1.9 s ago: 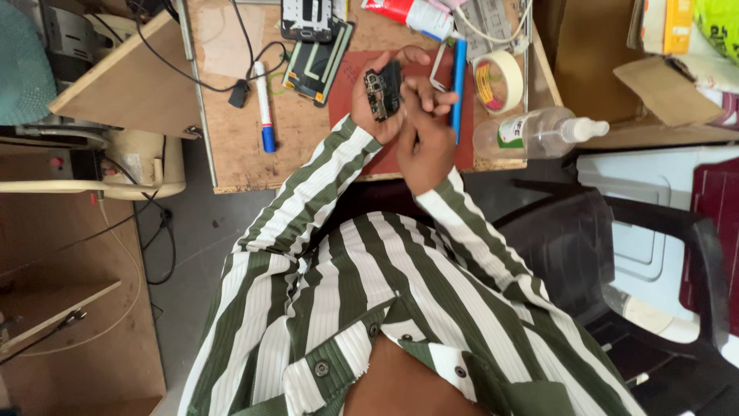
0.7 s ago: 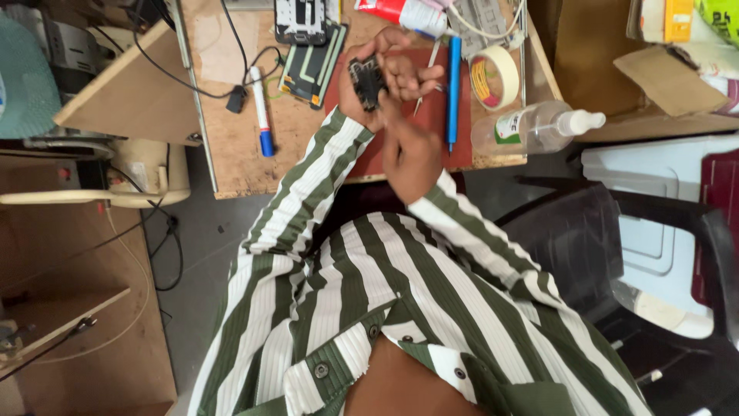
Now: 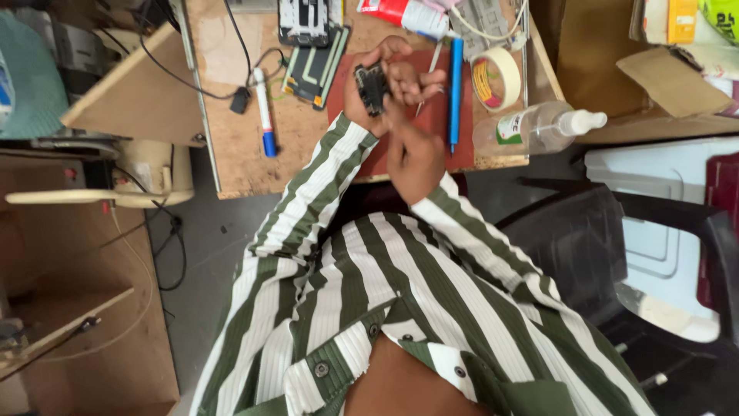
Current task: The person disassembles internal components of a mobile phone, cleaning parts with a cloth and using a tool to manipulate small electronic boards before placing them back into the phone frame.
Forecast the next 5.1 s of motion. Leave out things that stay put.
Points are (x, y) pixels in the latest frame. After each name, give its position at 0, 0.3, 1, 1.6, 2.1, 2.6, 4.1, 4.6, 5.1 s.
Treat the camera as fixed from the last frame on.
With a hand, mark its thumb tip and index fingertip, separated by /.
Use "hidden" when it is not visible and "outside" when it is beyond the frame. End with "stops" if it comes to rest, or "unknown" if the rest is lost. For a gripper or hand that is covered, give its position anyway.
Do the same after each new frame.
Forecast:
small phone circuit board: (368, 89) (378, 96) (370, 86) (370, 89) (375, 55) (375, 57) (395, 85) (400, 90) (406, 85)
black cleaning brush: (378, 97) (381, 82) (378, 92) (370, 67) (427, 67) (427, 75) (431, 85) (424, 92) (415, 108)
left hand: (374, 49)/(404, 49) (387, 58)/(420, 66) (377, 48)/(409, 51) (354, 51)/(408, 45) (373, 54)/(374, 28) (376, 58)/(382, 48) (386, 77)/(403, 74) (390, 80)/(406, 81) (399, 80)/(409, 83)
right hand: (396, 130)/(389, 102) (401, 116)/(393, 86) (398, 124)/(389, 89) (389, 93)/(382, 64) (432, 92)/(432, 57) (438, 102)/(434, 68) (439, 91)/(444, 76) (434, 102)/(437, 86) (425, 116)/(428, 102)

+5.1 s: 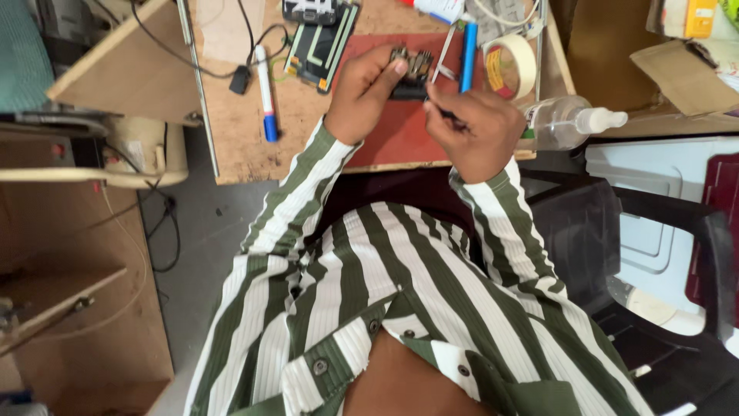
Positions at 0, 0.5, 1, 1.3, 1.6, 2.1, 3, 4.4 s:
small phone circuit board: (411, 69) (406, 66) (401, 65) (396, 63) (393, 59) (390, 38) (419, 48) (411, 40)
black cleaning brush: (420, 95) (409, 98) (423, 92) (426, 86) (411, 84) (414, 76) (406, 68) (426, 59)
left hand: (404, 63)/(414, 67) (398, 57)/(412, 64) (391, 56)/(406, 58) (387, 55)/(404, 52) (384, 50)/(404, 52) (365, 30)/(391, 5) (378, 23)/(433, 29) (384, 19)/(433, 16)
right hand: (431, 104)/(435, 89) (416, 107)/(421, 94) (431, 100)/(438, 87) (427, 94)/(435, 79) (421, 95)/(426, 80) (424, 89)/(433, 72) (416, 97)/(405, 115) (429, 90)/(416, 107)

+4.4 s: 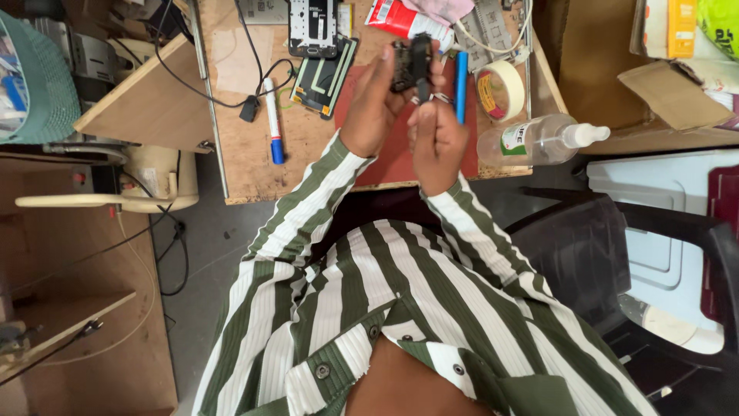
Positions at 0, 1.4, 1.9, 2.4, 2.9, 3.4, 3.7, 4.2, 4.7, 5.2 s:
small phone circuit board: (408, 65) (393, 42) (402, 62) (383, 55) (401, 101) (408, 90) (376, 75) (390, 71) (389, 62) (379, 54)
black cleaning brush: (423, 81) (392, 99) (405, 74) (385, 94) (407, 90) (417, 85) (463, 69) (411, 93) (401, 88) (400, 87)
left hand: (382, 47)/(428, 44) (360, 36)/(400, 14) (371, 48)/(417, 43) (349, 51)/(398, 38) (378, 76)/(428, 78) (384, 78)/(429, 77) (338, 55)/(387, 43) (349, 58)/(402, 45) (347, 53)/(401, 40) (331, 47)/(393, 31)
right hand: (427, 108)/(416, 124) (407, 115)/(399, 139) (419, 101)/(407, 124) (401, 115)/(393, 138) (417, 112)/(407, 135) (429, 108)/(416, 129) (467, 101)/(453, 122) (421, 98)/(439, 120) (413, 93)/(434, 119) (408, 99)/(421, 129)

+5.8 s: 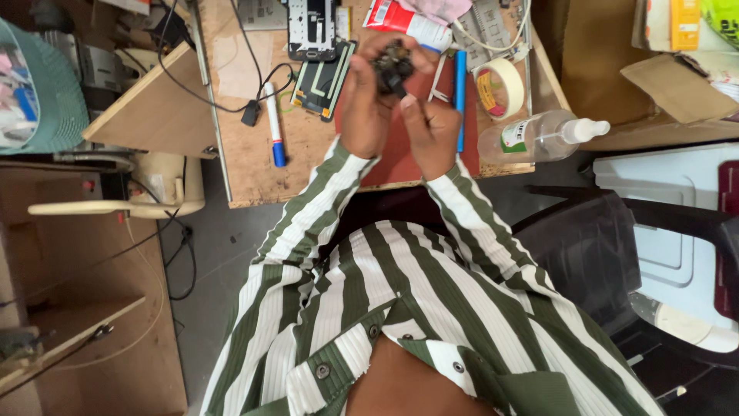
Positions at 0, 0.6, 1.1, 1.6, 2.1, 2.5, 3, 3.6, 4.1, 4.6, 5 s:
small phone circuit board: (391, 66) (396, 72) (368, 75) (365, 76) (362, 68) (356, 79) (382, 92) (369, 96) (367, 96) (367, 104) (376, 103)
black cleaning brush: (400, 89) (401, 83) (447, 67) (407, 104) (376, 98) (367, 113) (390, 87) (377, 99) (374, 109) (373, 106) (382, 90)
left hand: (349, 61)/(405, 46) (359, 58)/(407, 48) (339, 52)/(358, 38) (335, 37)/(381, 36) (333, 35)/(388, 24) (322, 44)/outside (358, 72)/(381, 32) (347, 68)/(382, 40) (349, 67)/(363, 29) (349, 72)/(379, 40) (359, 70)/(388, 41)
right hand: (407, 99)/(414, 126) (410, 96)/(416, 122) (454, 86)/(442, 105) (416, 123)/(413, 84) (396, 125)/(389, 89) (389, 134)/(384, 105) (397, 116)/(395, 88) (386, 129)/(383, 102) (385, 127)/(380, 101) (379, 133)/(375, 102) (390, 118)/(384, 89)

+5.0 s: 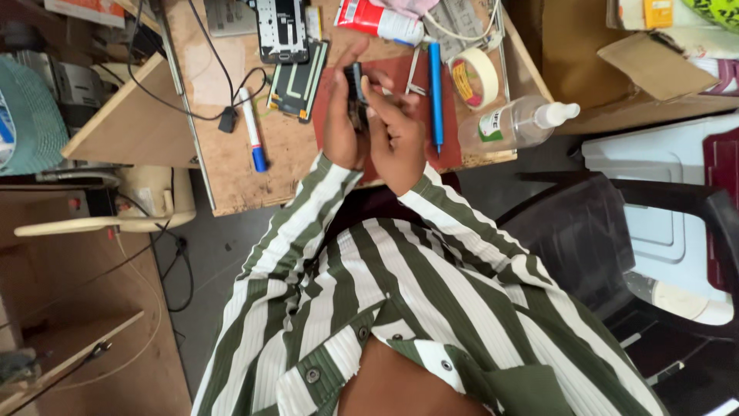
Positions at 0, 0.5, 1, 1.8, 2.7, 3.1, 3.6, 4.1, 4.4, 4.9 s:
small phone circuit board: (356, 104) (321, 88) (362, 106) (325, 100) (343, 96) (334, 94) (362, 110) (339, 108) (343, 106) (360, 106)
black cleaning brush: (360, 90) (335, 123) (365, 89) (336, 126) (351, 114) (348, 120) (368, 96) (349, 118) (354, 117) (365, 110)
left hand: (335, 73)/(363, 42) (294, 66)/(324, 39) (345, 71)/(370, 61) (302, 77)/(321, 46) (323, 71)/(348, 49) (316, 69)/(340, 45) (342, 80)/(368, 57) (320, 79)/(344, 57) (326, 76)/(344, 50) (343, 79)/(355, 50)
right hand: (370, 118)/(362, 90) (356, 146)/(348, 119) (373, 114)/(368, 89) (354, 143)/(346, 120) (364, 136)/(358, 113) (364, 139)/(358, 117) (374, 118)/(366, 96) (364, 141)/(356, 121) (366, 139)/(358, 117) (372, 130)/(367, 103)

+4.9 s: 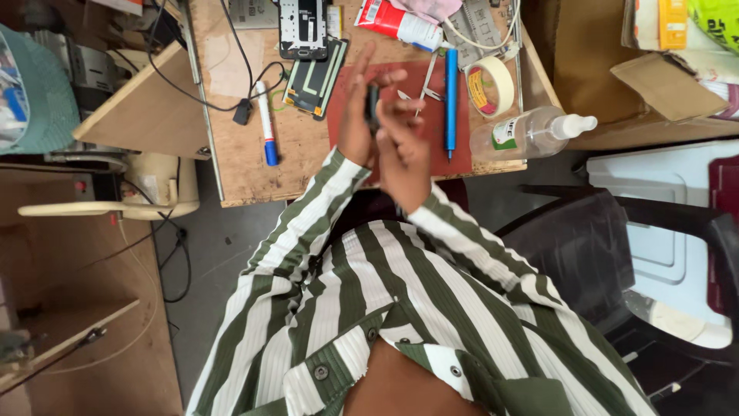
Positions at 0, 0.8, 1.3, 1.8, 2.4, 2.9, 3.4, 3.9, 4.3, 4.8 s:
small phone circuit board: (369, 106) (358, 99) (376, 109) (352, 94) (361, 99) (370, 106) (341, 75) (340, 69) (338, 68) (331, 80)
black cleaning brush: (375, 110) (364, 120) (383, 92) (363, 120) (368, 116) (372, 97) (424, 96) (382, 23) (367, 49) (367, 49)
left hand: (355, 78)/(368, 50) (338, 71)/(367, 37) (360, 82)/(379, 48) (329, 60)/(350, 30) (345, 72)/(364, 43) (360, 80)/(380, 54) (313, 59)/(333, 36) (356, 98)/(342, 17) (349, 96)/(333, 24) (333, 85)/(328, 47)
right hand: (381, 131)/(377, 104) (377, 144)/(373, 118) (389, 114)/(386, 86) (380, 142)/(377, 117) (385, 134)/(379, 113) (378, 125)/(372, 101) (419, 106)/(423, 66) (414, 70)/(411, 15) (421, 15)/outside unknown

